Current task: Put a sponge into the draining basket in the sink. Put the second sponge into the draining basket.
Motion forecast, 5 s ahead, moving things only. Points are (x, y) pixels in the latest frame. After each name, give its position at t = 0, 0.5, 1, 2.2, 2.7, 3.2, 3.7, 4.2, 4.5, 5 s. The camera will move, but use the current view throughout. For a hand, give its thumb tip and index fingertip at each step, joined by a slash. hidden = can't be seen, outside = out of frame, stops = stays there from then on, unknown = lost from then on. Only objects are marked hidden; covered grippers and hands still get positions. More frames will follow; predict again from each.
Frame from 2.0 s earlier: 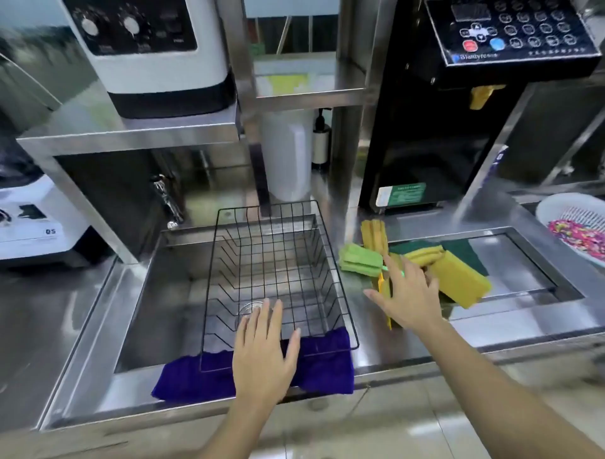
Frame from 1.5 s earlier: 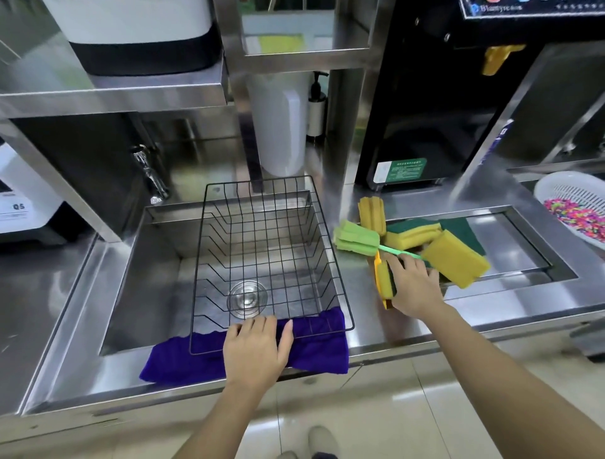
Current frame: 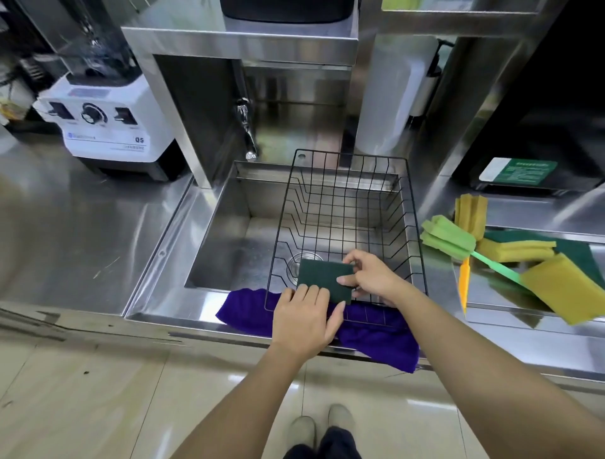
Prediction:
green and yellow sponge: (565, 288) (565, 288) (584, 299) (379, 210) (320, 245) (331, 232) (325, 247) stops
green and yellow sponge: (517, 246) (517, 246) (517, 246) (517, 246) (517, 246) (517, 246) (517, 246) (517, 246) (499, 245) (540, 244)
left hand: (338, 294)/(318, 301) (371, 302)/(347, 303) (424, 316)/(390, 314) (356, 292)/(330, 298) (351, 292)/(331, 300) (351, 291)/(332, 301) (353, 292)/(333, 301) (413, 314)/(383, 314) (419, 317)/(389, 314) (419, 315)/(389, 312)
right hand: (340, 280)/(341, 268) (335, 272)/(337, 257) (535, 260)/(552, 238) (379, 228)/(398, 213) (341, 259)/(332, 233) (341, 229)/(358, 229) (333, 256)/(335, 230) (384, 215)/(381, 213) (524, 222)/(539, 229) (538, 239)/(556, 254)

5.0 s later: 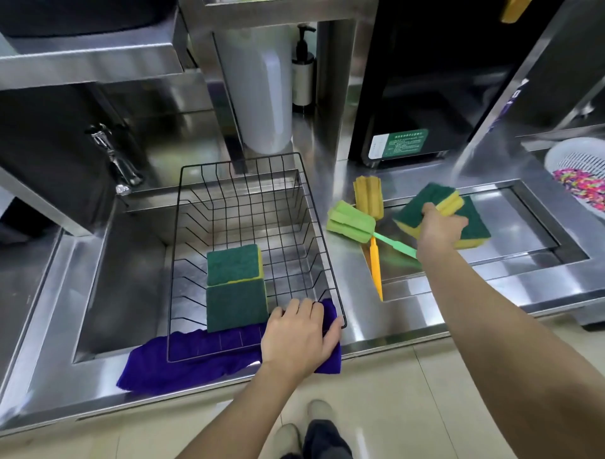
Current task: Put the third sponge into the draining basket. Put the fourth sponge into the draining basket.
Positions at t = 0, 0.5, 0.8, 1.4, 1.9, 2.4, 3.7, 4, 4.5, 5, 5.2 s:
green and yellow sponge: (428, 209) (308, 156) (239, 206) (231, 233) stops
green and yellow sponge: (471, 224) (471, 224) (471, 224) (471, 224) (471, 224) (471, 224) (420, 141) (312, 145) (249, 184) (226, 205) (232, 205)
left hand: (335, 312)/(310, 316) (305, 304)/(284, 317) (271, 309)/(251, 324) (270, 311)/(252, 326) (268, 310)/(252, 326) (328, 308)/(304, 314) (329, 297)/(306, 308) (286, 305)/(264, 320) (277, 309)/(260, 323) stops
right hand: (425, 205)/(444, 215) (322, 161)/(332, 152) (257, 203)/(264, 191) (244, 223)/(251, 216) (240, 228)/(250, 220) (326, 199)/(321, 201) (408, 161)/(436, 159) (317, 181)/(329, 145) (268, 204)/(261, 167) (231, 209)/(233, 186) (239, 205)/(242, 188)

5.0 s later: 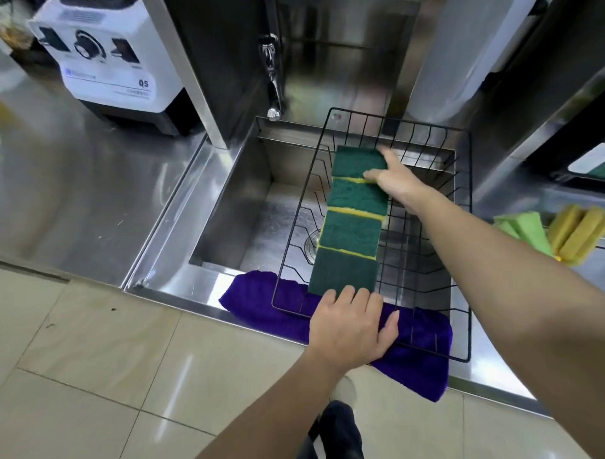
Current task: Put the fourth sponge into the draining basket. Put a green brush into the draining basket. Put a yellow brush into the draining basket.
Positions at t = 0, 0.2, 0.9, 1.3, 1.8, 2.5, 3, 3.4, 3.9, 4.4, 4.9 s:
green sponge brush: (526, 234) (526, 234) (526, 234) (508, 247) outside (402, 214) (401, 222) stops
yellow sponge brush: (574, 237) (574, 237) (574, 237) (574, 237) (574, 237) (574, 237) (574, 237) (574, 237) (583, 261) (521, 168) (431, 221)
left hand: (390, 302)/(364, 308) (389, 301)/(364, 308) (398, 310)/(366, 308) (403, 318)/(365, 312) (405, 318)/(365, 313) (401, 316)/(365, 313) (400, 315)/(365, 312) (440, 335)/(400, 324) (455, 340)/(402, 325) (453, 342)/(402, 325) (447, 343)/(402, 327)
right hand: (365, 171)/(374, 146) (373, 171)/(381, 152) (492, 176)/(505, 165) (503, 269)/(540, 245) outside (392, 203)/(413, 209) (415, 214)/(423, 212) (541, 244)/(549, 246) (538, 284)/(538, 292) (463, 212)/(473, 209) (414, 265)/(408, 252)

